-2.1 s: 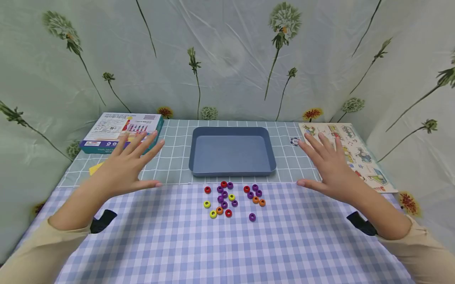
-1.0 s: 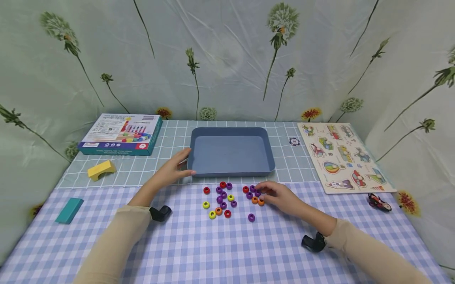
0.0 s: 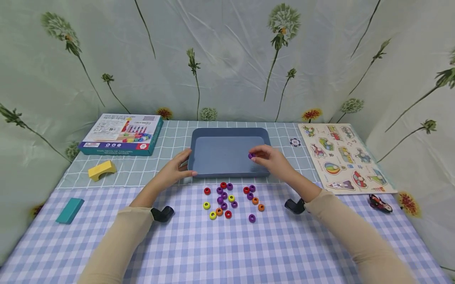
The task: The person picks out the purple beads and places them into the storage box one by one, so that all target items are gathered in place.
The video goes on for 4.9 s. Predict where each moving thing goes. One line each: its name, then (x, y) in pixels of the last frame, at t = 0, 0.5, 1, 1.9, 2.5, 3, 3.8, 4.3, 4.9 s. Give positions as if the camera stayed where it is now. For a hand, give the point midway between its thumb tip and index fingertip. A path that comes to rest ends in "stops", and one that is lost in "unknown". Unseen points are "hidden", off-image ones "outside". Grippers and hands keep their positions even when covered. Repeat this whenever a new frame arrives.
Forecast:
purple bead: (251, 156) (242, 152) stops
purple bead: (252, 189) (252, 189) (252, 189) (252, 189) (248, 167) (246, 157) stops
purple bead: (250, 196) (250, 196) (250, 196) (250, 196) (250, 196) (250, 196) (250, 196) (249, 196) (247, 178)
right hand: (249, 157) (239, 152) (241, 151) (250, 191) (246, 168) (243, 158) (247, 171) (246, 198) (245, 179)

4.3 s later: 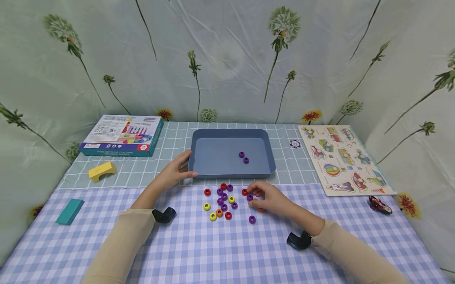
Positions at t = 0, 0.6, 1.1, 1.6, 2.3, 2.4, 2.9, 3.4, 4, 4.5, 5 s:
purple bead: (250, 197) (247, 179) (249, 152) stops
purple bead: (252, 219) (252, 219) (252, 219) (252, 219) (252, 219) (252, 219) (251, 221) (249, 189) (239, 158) (239, 161) hidden
right hand: (246, 199) (245, 180) (245, 153) (245, 153) (250, 197) (250, 207) (248, 225) (246, 192) (235, 158) (236, 162) (231, 168)

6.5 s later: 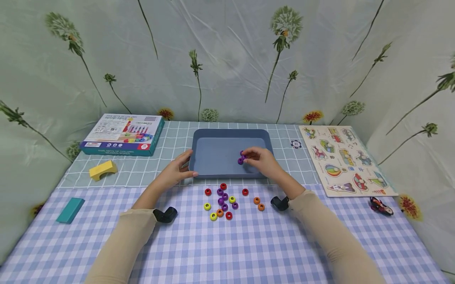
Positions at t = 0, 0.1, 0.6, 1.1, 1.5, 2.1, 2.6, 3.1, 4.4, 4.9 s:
purple bead: (242, 157) (245, 155) (247, 159) (256, 156) (265, 152) stops
purple bead: (235, 206) (235, 206) (235, 206) (235, 206) (235, 206) (233, 204) (243, 160) (247, 164) stops
purple bead: (225, 196) (225, 196) (225, 196) (225, 196) (225, 196) (225, 196) (225, 196) (225, 196) (223, 198) (227, 180)
right hand: (241, 159) (243, 156) (243, 158) (239, 172) (233, 203) (230, 206) (242, 163) (244, 165) (219, 200) (224, 183)

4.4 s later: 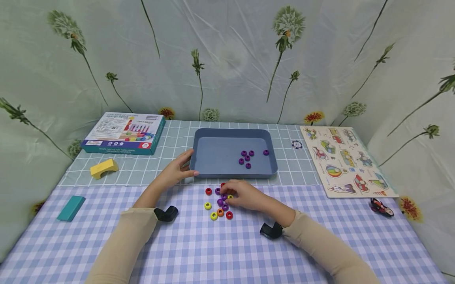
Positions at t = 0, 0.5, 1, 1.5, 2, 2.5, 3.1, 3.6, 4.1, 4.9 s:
purple bead: (224, 197) (228, 180) (251, 156) (251, 161) stops
purple bead: (218, 191) (218, 191) (218, 191) (218, 191) (218, 191) (218, 191) (217, 192) (233, 153) (235, 156) (236, 157)
right hand: (220, 200) (225, 183) (248, 156) (247, 160) (230, 170) (218, 193) (212, 194) (228, 154) (232, 156) (224, 194)

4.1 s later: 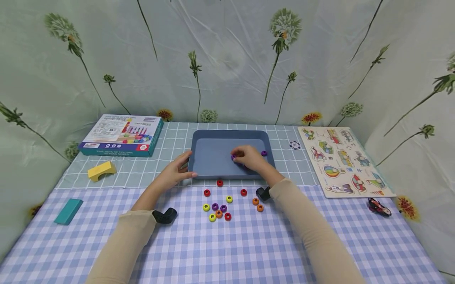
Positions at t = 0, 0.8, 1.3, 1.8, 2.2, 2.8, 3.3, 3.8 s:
purple bead: (223, 208) (223, 208) (223, 209) (224, 200) (237, 156) stops
right hand: (230, 157) (222, 195) (220, 211) (220, 201) (235, 157) (236, 155) (219, 182) (211, 208)

